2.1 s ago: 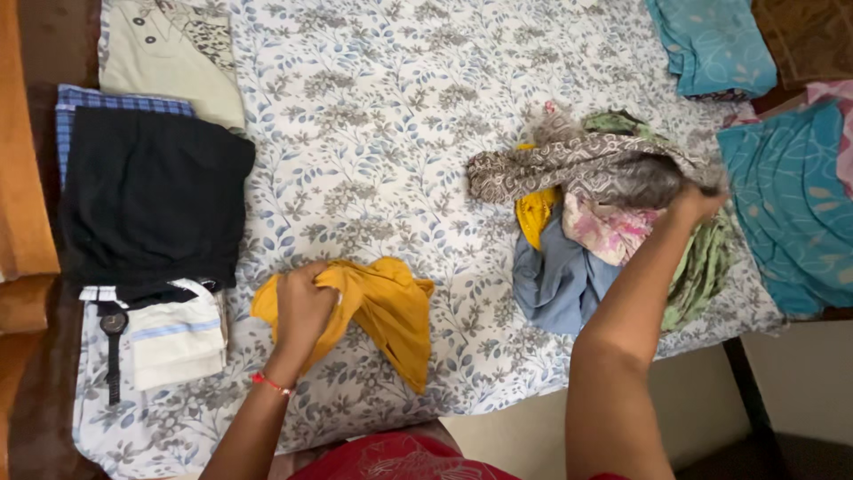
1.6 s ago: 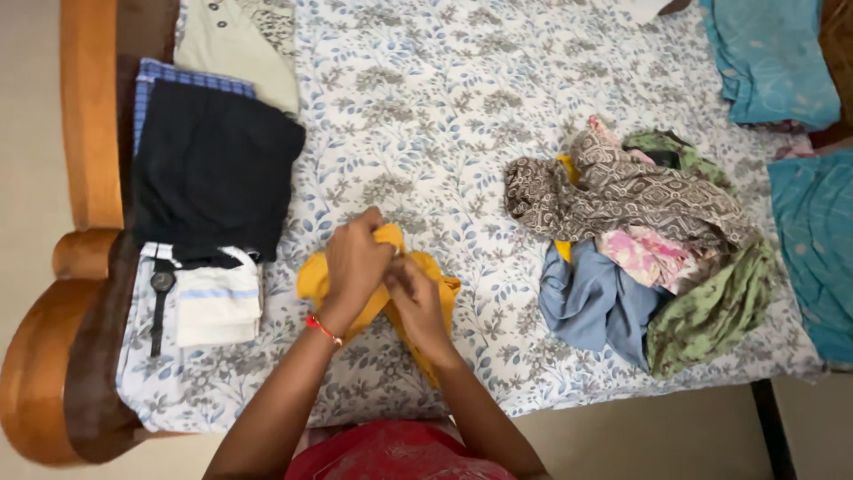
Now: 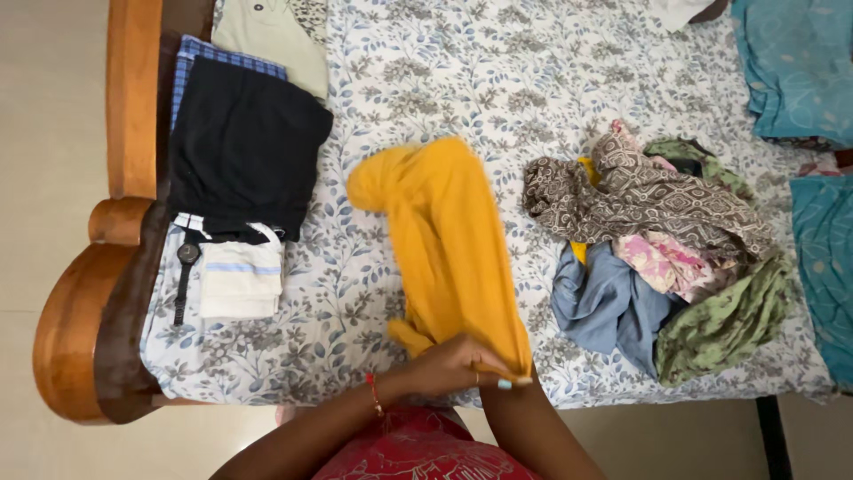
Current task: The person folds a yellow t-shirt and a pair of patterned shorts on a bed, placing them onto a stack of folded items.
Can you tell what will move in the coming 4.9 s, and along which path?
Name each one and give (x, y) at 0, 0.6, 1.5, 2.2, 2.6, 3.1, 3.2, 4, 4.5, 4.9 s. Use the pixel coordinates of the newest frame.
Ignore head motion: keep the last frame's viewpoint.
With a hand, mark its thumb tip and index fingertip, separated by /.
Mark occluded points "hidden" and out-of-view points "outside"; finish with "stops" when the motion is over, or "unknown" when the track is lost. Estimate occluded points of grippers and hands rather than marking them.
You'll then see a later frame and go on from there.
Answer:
yellow printed t-shirt: (450, 247) (452, 255) (455, 245) (440, 269) (440, 256) (462, 266) (463, 269) (423, 221) (411, 180) (453, 216)
left hand: (505, 386)/(521, 376) (501, 352)/(509, 352) (326, 173)/(330, 180) (361, 245)/(335, 236) (351, 235)/(343, 233) (417, 224)/(424, 223) (426, 242)/(434, 221) (361, 151)/(377, 144) (404, 221)/(404, 190) (399, 250)/(413, 232)
right hand: (450, 203)/(423, 186) (442, 240)/(422, 221) (590, 305)/(577, 285) (392, 296)/(397, 269) (432, 237)/(433, 233) (418, 249)/(407, 255) (421, 248)/(410, 250) (479, 251)/(465, 235) (585, 227)/(579, 215) (628, 247)/(639, 240)

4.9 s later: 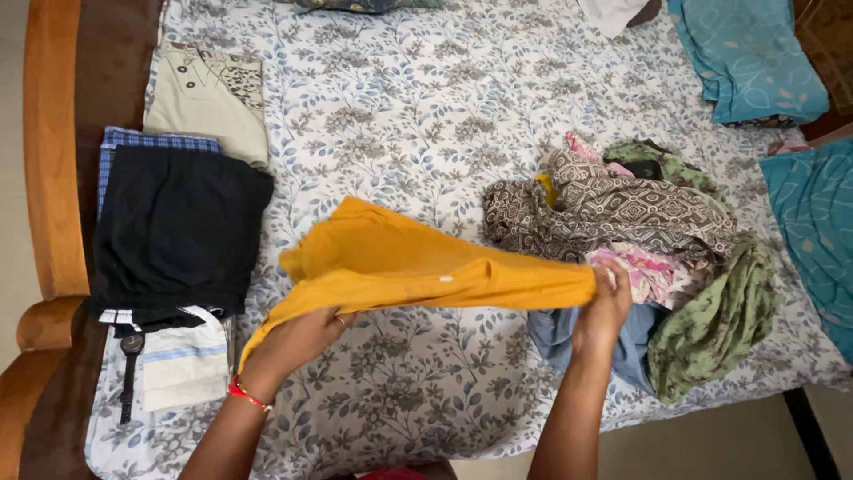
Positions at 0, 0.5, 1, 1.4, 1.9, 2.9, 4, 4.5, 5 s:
yellow printed t-shirt: (407, 267) (394, 312) (399, 311) (392, 307) (410, 318) (464, 265) (397, 276) (427, 286) (445, 292)
left hand: (348, 314)/(361, 293) (323, 260)/(323, 231) (382, 273)/(377, 279) (357, 247)/(375, 236) (402, 274)/(420, 276) (330, 257)/(333, 231) (323, 370)/(308, 336) (393, 408)/(400, 404) (362, 283)/(360, 269)
right hand: (596, 269)/(606, 259) (453, 298)/(440, 303) (369, 329)/(387, 293) (441, 265)/(436, 261) (403, 250)/(372, 236) (678, 168)/(711, 148) (532, 350)/(534, 338) (405, 370)/(398, 362) (522, 384)/(514, 345)

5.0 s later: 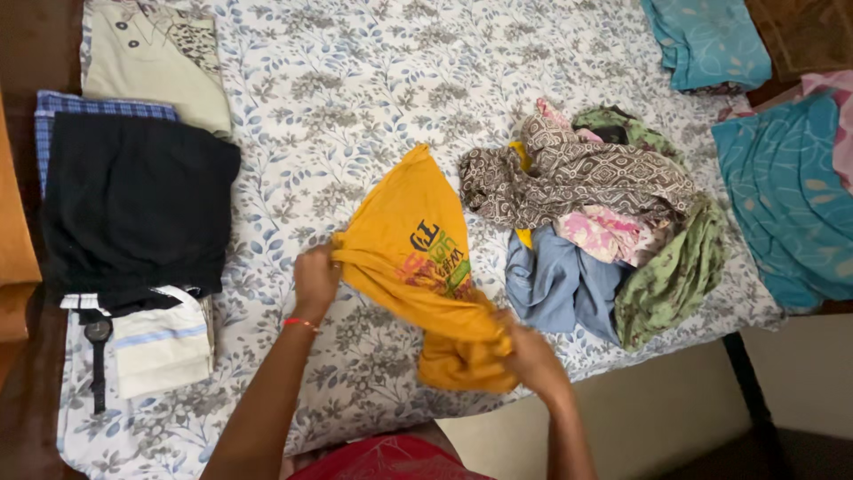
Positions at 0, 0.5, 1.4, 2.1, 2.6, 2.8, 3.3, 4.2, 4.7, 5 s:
yellow printed t-shirt: (424, 267) (439, 238) (380, 282) (382, 282) (359, 247) (322, 188) (383, 228) (384, 232) (375, 224) (381, 168)
left hand: (338, 260)/(335, 246) (211, 175)/(210, 168) (252, 211)/(253, 204) (238, 215)/(229, 185) (161, 142)/(147, 116) (41, 75)/outside (478, 378)/(515, 356) (257, 266)/(259, 252) (247, 235)/(262, 234) (191, 138)/(204, 131)
right hand: (501, 353)/(493, 316) (575, 234)/(588, 218) (483, 232)/(490, 235) (531, 250)/(509, 248) (517, 182)/(512, 185) (512, 72)/(506, 70) (537, 147)/(532, 158) (497, 284)/(491, 286) (501, 276)/(499, 270) (550, 195)/(542, 184)

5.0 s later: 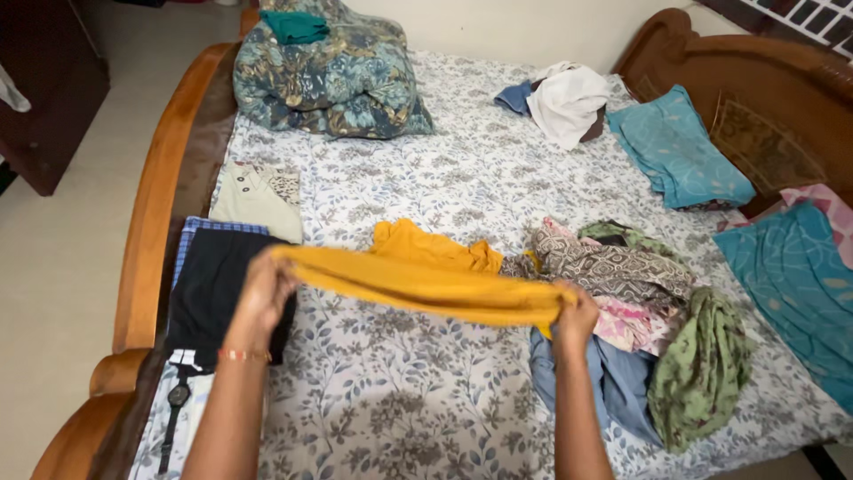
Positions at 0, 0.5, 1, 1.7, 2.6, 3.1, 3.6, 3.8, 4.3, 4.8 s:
yellow printed t-shirt: (420, 276) (408, 218) (409, 240) (411, 356) (417, 384) (417, 358) (414, 363) (412, 362) (412, 354) (408, 361)
left hand: (284, 259)/(293, 254) (154, 120)/(182, 90) (248, 121)/(263, 109) outside/(292, 469) (410, 341)/(407, 344) (356, 272)/(354, 250) (318, 269)/(314, 262) (325, 271)/(319, 256) (456, 279)/(458, 274) (496, 292)/(481, 278)
right hand: (567, 293)/(558, 285) (691, 180)/(686, 153) (591, 132)/(571, 125) (548, 447)/(534, 433) (529, 428)/(537, 434) (489, 290)/(493, 283) (501, 262)/(506, 261) (501, 262)/(508, 261) (503, 276)/(518, 262) (517, 452)/(536, 437)

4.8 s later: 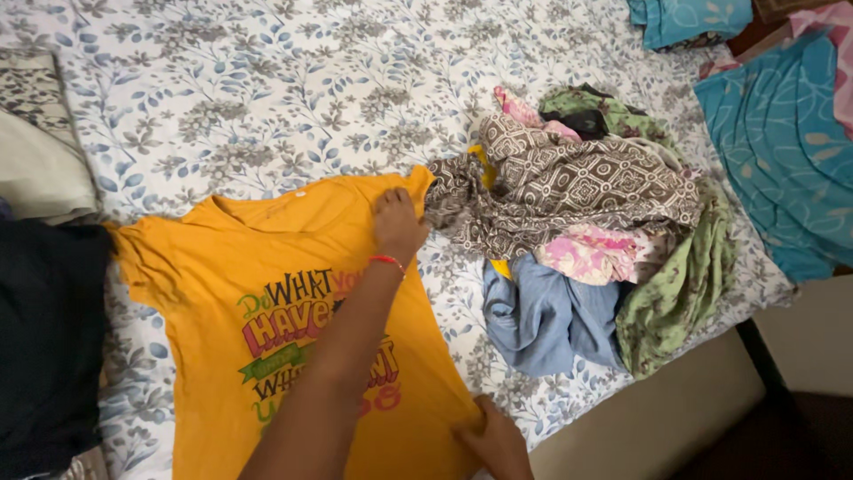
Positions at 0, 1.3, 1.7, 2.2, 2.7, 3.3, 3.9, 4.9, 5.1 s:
yellow printed t-shirt: (307, 340) (260, 369) (274, 356) (274, 362) (269, 377) (272, 372) (275, 378) (278, 362) (282, 360)
left hand: (421, 217)/(399, 199) (265, 219)/(248, 198) (316, 201)/(301, 175) (295, 224)/(268, 202) (279, 278)/(271, 274) (316, 322)/(291, 291) (335, 361)/(326, 327) (311, 231)/(308, 204) (319, 230)/(312, 201)
right hand: (457, 426)/(478, 396) outside (391, 475)/(394, 459) (411, 454)/(419, 452) (246, 245)/(261, 211) (321, 219)/(328, 199) (320, 197)/(317, 183) (328, 263)/(334, 261) (339, 271)/(347, 267)

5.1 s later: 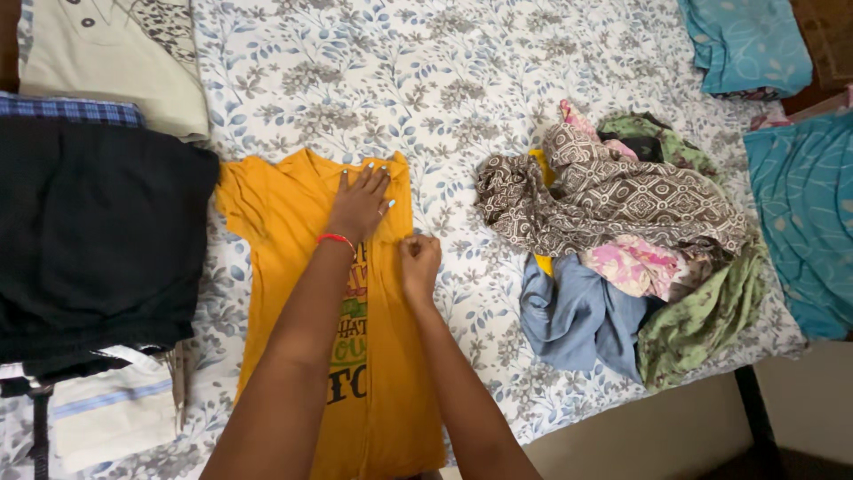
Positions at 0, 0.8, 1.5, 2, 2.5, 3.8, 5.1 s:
yellow printed t-shirt: (340, 313) (333, 329) (377, 325) (383, 319) (376, 322) (378, 308) (379, 310)
left hand: (389, 202)/(386, 174) (279, 375)/(231, 355) (383, 453)/(377, 394) (407, 439)/(389, 419) (394, 257)/(379, 220) (315, 206)/(300, 197) (367, 459)/(379, 438)
right hand: (403, 242)/(411, 240) (244, 239)/(256, 192) (378, 196)/(385, 179) (419, 202)/(427, 183) (413, 218)/(419, 229) outside/(348, 471) (414, 452)/(403, 439)

